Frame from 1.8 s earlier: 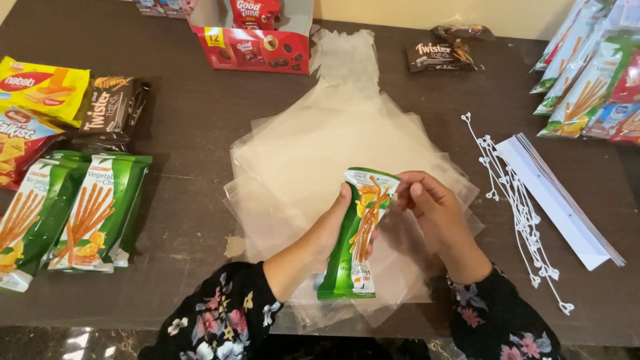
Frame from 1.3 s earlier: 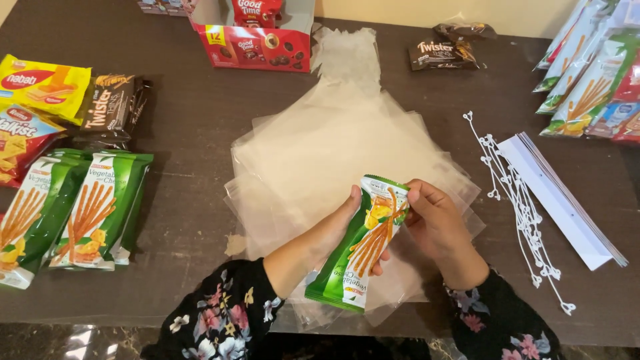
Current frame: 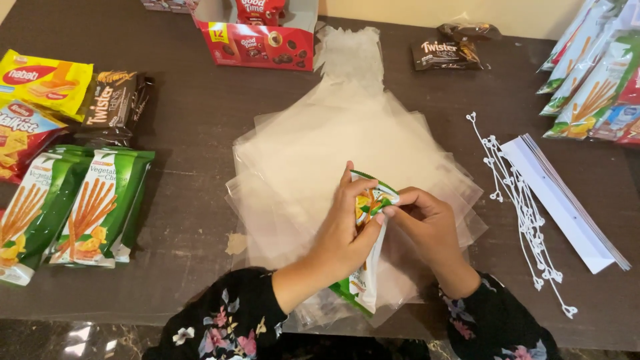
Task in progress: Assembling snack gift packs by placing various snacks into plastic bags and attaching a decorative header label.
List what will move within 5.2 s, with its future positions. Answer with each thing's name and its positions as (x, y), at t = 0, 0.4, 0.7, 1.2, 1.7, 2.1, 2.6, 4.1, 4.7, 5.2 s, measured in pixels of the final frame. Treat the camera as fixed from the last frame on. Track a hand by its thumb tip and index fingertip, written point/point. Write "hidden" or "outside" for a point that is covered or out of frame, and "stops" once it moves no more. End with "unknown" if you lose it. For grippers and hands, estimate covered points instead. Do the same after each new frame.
green vegetable-cheese stick snack packet: (364, 245) (356, 250) (356, 248) (364, 236) (365, 241) (365, 240) (370, 229) (377, 232) (379, 234) (366, 241)
left hand: (381, 218)/(377, 186) (378, 213)/(377, 199) (376, 211)/(375, 199) (351, 196)/(365, 169) (355, 192)/(362, 193) (352, 187)/(362, 188) (351, 185)/(356, 184) (373, 207)/(371, 164) (356, 195)/(370, 183) (354, 192)/(360, 190)
right hand: (385, 210)/(391, 205) (384, 208)/(385, 203) (383, 205)/(388, 187) (394, 195)/(394, 190) (393, 194)/(387, 190) (398, 190)/(392, 189) (409, 184)/(410, 165) (389, 199)/(391, 197) (393, 194)/(383, 184) (393, 198)/(393, 195)

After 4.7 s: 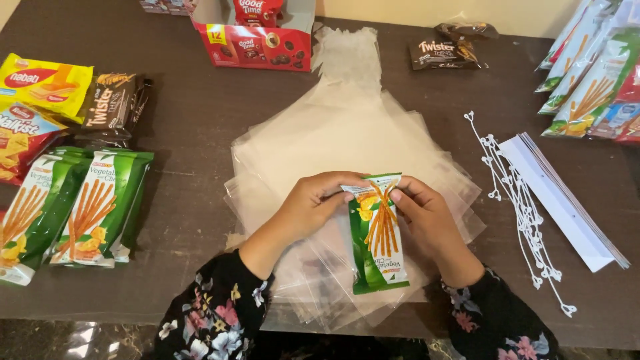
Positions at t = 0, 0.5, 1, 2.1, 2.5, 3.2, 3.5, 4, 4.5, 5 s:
green vegetable-cheese stick snack packet: (376, 233) (363, 240) (361, 243) (363, 239) (363, 239) (362, 236) (365, 237) (359, 245) stops
left hand: (353, 195)/(367, 182) (351, 192)/(357, 189) (351, 193)/(358, 194) (355, 192)/(360, 187) (347, 190)/(356, 191) (343, 185)/(358, 188) (343, 187)/(357, 189) (369, 196)/(368, 192) (366, 191)/(366, 190) (340, 195)/(365, 179)
right hand: (390, 193)/(380, 183) (390, 197)/(390, 195) (393, 193)/(391, 195) (395, 191)/(394, 186) (392, 192)/(382, 188) (372, 202)/(386, 194) (375, 199)/(387, 194) (368, 207)/(377, 199) (369, 207)/(375, 201) (384, 197)/(377, 186)

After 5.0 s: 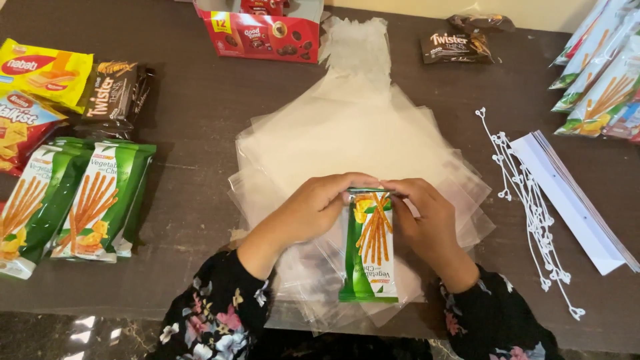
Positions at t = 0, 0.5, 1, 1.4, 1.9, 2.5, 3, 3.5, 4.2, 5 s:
green vegetable-cheese stick snack packet: (369, 244) (367, 245) (370, 228) (375, 192) (371, 191) (341, 178) (330, 175) (329, 175) (331, 177) (359, 164)
left hand: (348, 194)/(374, 178) (350, 194)/(363, 194) (354, 180)/(359, 177) (352, 164)/(356, 159) (369, 188)/(366, 174) (316, 162)/(363, 164) (301, 162)/(350, 162) (300, 162)/(354, 164) (304, 162)/(349, 163) (344, 219)/(344, 201)
right hand: (392, 196)/(386, 184) (393, 192)/(388, 194) (401, 189)/(401, 163) (393, 190)/(381, 174) (357, 238)/(373, 177) (355, 265)/(368, 177) (370, 219)/(375, 201) (377, 224)/(375, 205) (372, 214)/(371, 212) (377, 214)/(386, 199)

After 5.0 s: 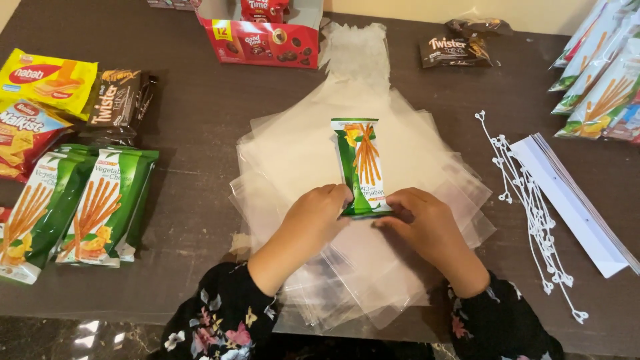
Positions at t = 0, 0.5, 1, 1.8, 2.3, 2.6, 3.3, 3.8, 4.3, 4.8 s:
green vegetable-cheese stick snack packet: (360, 167) (366, 168) (359, 170) (343, 164) (346, 182) (347, 187) (362, 184) (377, 165) (369, 181) (366, 191)
left hand: (345, 221)/(345, 204) (344, 210)/(352, 204) (352, 213)/(356, 214) (371, 201)/(363, 197) (309, 149)/(303, 130) (322, 154)/(311, 145) (321, 154)/(331, 144) (331, 172)/(328, 138) (318, 166)/(321, 163) (314, 161)/(332, 169)
right hand: (379, 216)/(387, 202) (385, 208)/(386, 207) (393, 209)/(393, 206) (379, 209)/(386, 177) (368, 211)/(382, 173) (375, 212)/(388, 178) (390, 206)/(403, 172) (396, 199)/(418, 162) (394, 207)/(412, 172) (391, 212)/(408, 174)

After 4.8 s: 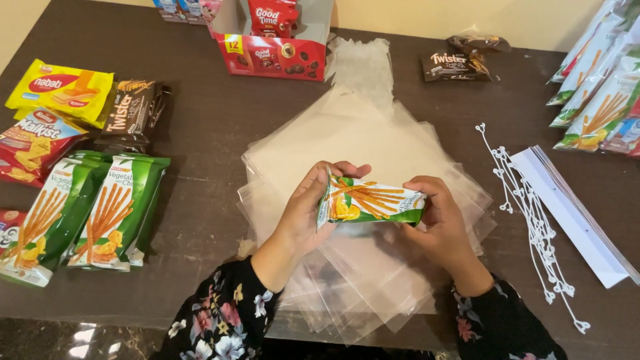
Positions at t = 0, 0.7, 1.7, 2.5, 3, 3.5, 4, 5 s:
green vegetable-cheese stick snack packet: (372, 200) (368, 204) (527, 244) (531, 246) (535, 246) (527, 244) (526, 244) (459, 312)
left hand: (323, 170)/(340, 178) (315, 164)/(335, 181) (364, 288)/(366, 269) (311, 349)/(332, 324) (345, 314)/(339, 321) (392, 305)/(372, 302) (398, 286)/(379, 298) (427, 300)/(417, 318)
right hand: (396, 220)/(412, 184) (392, 223)/(404, 187) (523, 281)/(556, 271) (526, 283)/(559, 275) (530, 286)/(562, 276) (526, 284)/(558, 272) (523, 283)/(556, 272) (483, 351)/(492, 312)

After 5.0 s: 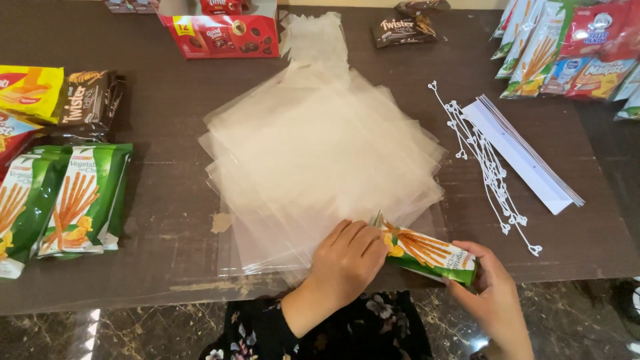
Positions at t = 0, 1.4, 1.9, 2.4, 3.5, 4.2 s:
green vegetable-cheese stick snack packet: (425, 252) (395, 183) (382, 173) (379, 172) (373, 176) (346, 160)
left hand: (384, 233)/(377, 250) (410, 256)/(401, 261) (417, 265)/(407, 225) (370, 202)/(371, 166) (382, 213)/(378, 169) (405, 276)/(391, 215)
right hand: (448, 282)/(453, 247) (405, 215)/(446, 189) (405, 217)/(418, 205) (392, 226)/(398, 191) (397, 223)/(398, 189) (391, 229)/(383, 198)

